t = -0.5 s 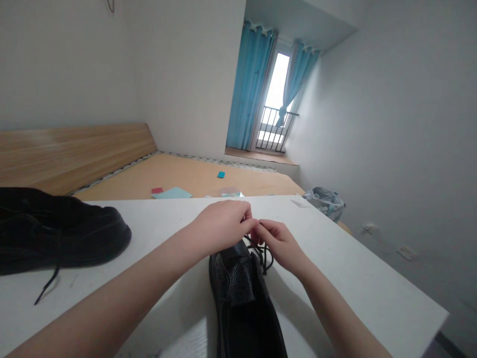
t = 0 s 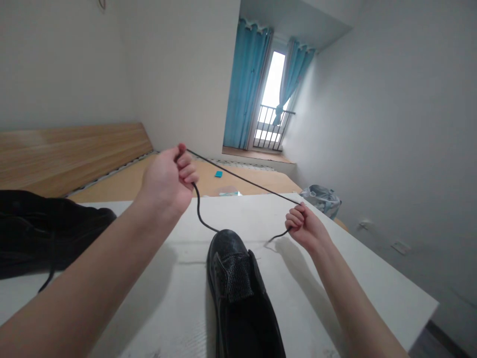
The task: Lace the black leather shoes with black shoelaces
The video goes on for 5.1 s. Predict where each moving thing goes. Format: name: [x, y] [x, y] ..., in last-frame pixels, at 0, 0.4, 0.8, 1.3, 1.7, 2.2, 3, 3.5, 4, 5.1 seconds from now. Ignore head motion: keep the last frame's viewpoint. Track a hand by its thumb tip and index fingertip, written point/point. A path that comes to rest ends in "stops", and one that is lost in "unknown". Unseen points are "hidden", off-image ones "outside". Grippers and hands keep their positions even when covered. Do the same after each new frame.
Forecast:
black shoelace: [242, 179] [242, 211] [246, 218] [242, 218] [241, 220] [242, 221] [242, 221] [243, 221] [246, 223] [284, 202]
black leather shoe: [241, 295] [241, 295] [242, 302] stops
left hand: [187, 152]/[185, 152] [236, 179]/[233, 189] [243, 257]/[248, 258] [242, 267]/[250, 261] [242, 267]/[250, 260] [248, 259]/[248, 262] [245, 261]/[249, 263] [249, 258]/[248, 264] [250, 255]/[248, 261] [280, 212]/[312, 182]
right hand: [298, 195]/[306, 213] [287, 203]/[288, 205] [260, 230]/[256, 236] [257, 254]/[260, 258] [261, 265]/[266, 267] [261, 264]/[266, 266] [260, 259]/[265, 261] [258, 261]/[267, 263] [255, 242]/[256, 250] [231, 260]/[234, 263]

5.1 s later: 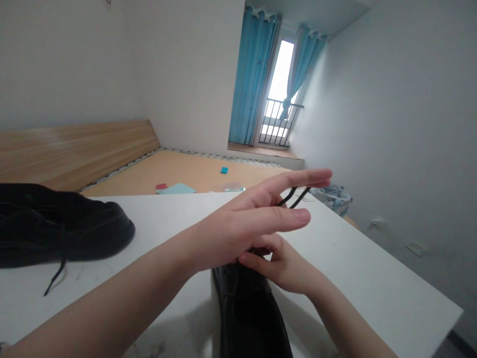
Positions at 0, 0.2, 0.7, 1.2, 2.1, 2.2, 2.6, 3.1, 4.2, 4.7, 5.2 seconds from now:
black shoelace: [294, 198] [255, 221] [257, 252] [192, 253] [192, 268] [193, 267] [224, 255] [226, 255] [265, 262] [213, 233] [250, 241]
left hand: [290, 208]/[328, 174] [260, 171]/[271, 171] [242, 214]/[235, 226] [222, 228]/[221, 238] [209, 251]/[207, 271] [209, 253]/[207, 271] [206, 258]/[208, 274] [210, 260]/[209, 273] [272, 238]/[272, 242] [276, 244]/[279, 252] [267, 207]/[269, 211]
right hand: [236, 258]/[239, 262] [256, 226]/[257, 250] [243, 233]/[240, 236] [240, 241]/[236, 233] [242, 263]/[243, 279] [242, 265]/[238, 274] [230, 266]/[223, 267] [229, 254]/[227, 260] [258, 212]/[262, 231] [270, 209]/[262, 219] [265, 210]/[264, 228]

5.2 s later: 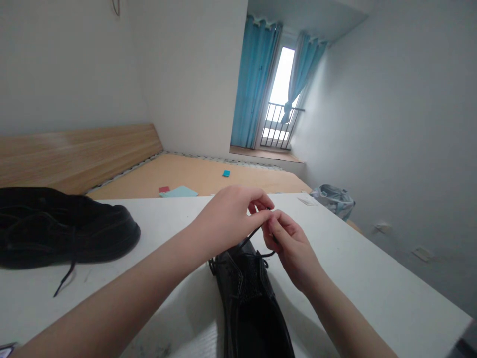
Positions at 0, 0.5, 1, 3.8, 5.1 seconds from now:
black shoelace: [254, 245] [257, 248] [259, 252] [267, 247] [261, 253]
left hand: [271, 211]/[272, 215] [271, 215]/[273, 222] [238, 229]/[235, 225] [249, 260]/[251, 258] [227, 186]/[225, 174]
right hand: [268, 215]/[268, 232] [267, 217]/[262, 233] [270, 213]/[271, 232] [344, 150]/[377, 208] [295, 163]/[293, 173]

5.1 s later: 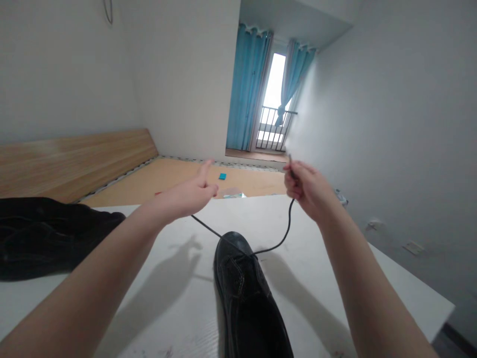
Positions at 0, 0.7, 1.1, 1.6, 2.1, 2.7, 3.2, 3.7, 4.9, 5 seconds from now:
black shoelace: [257, 253] [290, 274] [282, 271] [267, 261] [267, 253] [259, 259] [248, 241] [235, 264] [256, 257] [256, 257]
left hand: [223, 190]/[221, 178] [253, 260]/[244, 271] [250, 262]/[250, 270] [265, 216]/[264, 225] [255, 210]/[265, 225] [239, 232]/[234, 240] [233, 244]/[223, 256] [211, 261]/[210, 275] [252, 234]/[244, 246] [255, 232]/[249, 243]
right hand: [285, 167]/[284, 175] [265, 268]/[275, 279] [260, 267]/[270, 276] [271, 220]/[269, 234] [264, 227]/[259, 242] [243, 243]/[242, 246] [243, 246]/[250, 240] [238, 272]/[241, 269] [249, 230]/[254, 239] [252, 224]/[259, 235]

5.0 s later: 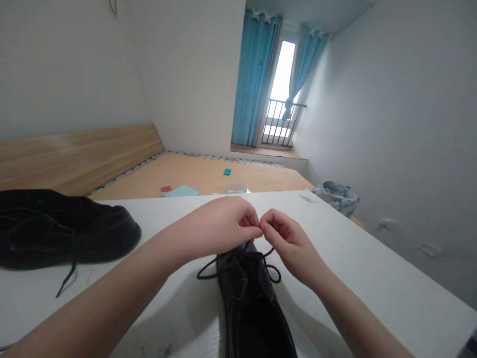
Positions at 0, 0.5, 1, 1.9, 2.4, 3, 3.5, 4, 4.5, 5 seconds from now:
black shoelace: [261, 259] [259, 253] [260, 257] [250, 305] [267, 285] [267, 233] [274, 222] [260, 251] [263, 263] [263, 262]
left hand: [260, 231]/[253, 242] [268, 215]/[263, 220] [275, 213]/[272, 223] [243, 249]/[254, 256] [243, 252]/[253, 258] [263, 243]/[261, 255] [277, 244]/[272, 235] [240, 187]/[247, 191] [252, 271]/[251, 278] [256, 271]/[248, 280]
right hand: [256, 222]/[264, 234] [265, 213]/[264, 221] [269, 218]/[261, 233] outside [296, 247]/[302, 282] [286, 197]/[287, 209] [285, 196]/[282, 209] [305, 192]/[308, 200] [274, 272]/[280, 285] [265, 277]/[277, 286]

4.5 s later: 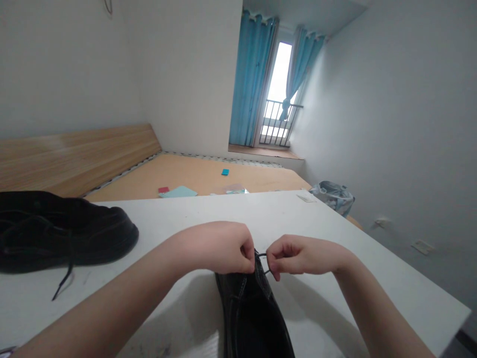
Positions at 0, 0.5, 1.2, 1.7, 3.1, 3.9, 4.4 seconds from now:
black shoelace: [262, 262] [262, 260] [261, 259] [259, 252] [239, 260] [241, 268] [255, 252]
left hand: [251, 269]/[250, 276] [254, 270]/[247, 278] [252, 274]/[248, 278] [251, 242]/[240, 248] [216, 265]/[215, 277] [225, 272]/[216, 286] [269, 227]/[258, 240]
right hand: [272, 270]/[278, 282] [263, 274]/[275, 284] [262, 278]/[272, 278] [261, 244]/[255, 260] [243, 262]/[244, 272] [250, 282]/[239, 283] [263, 218]/[271, 232]

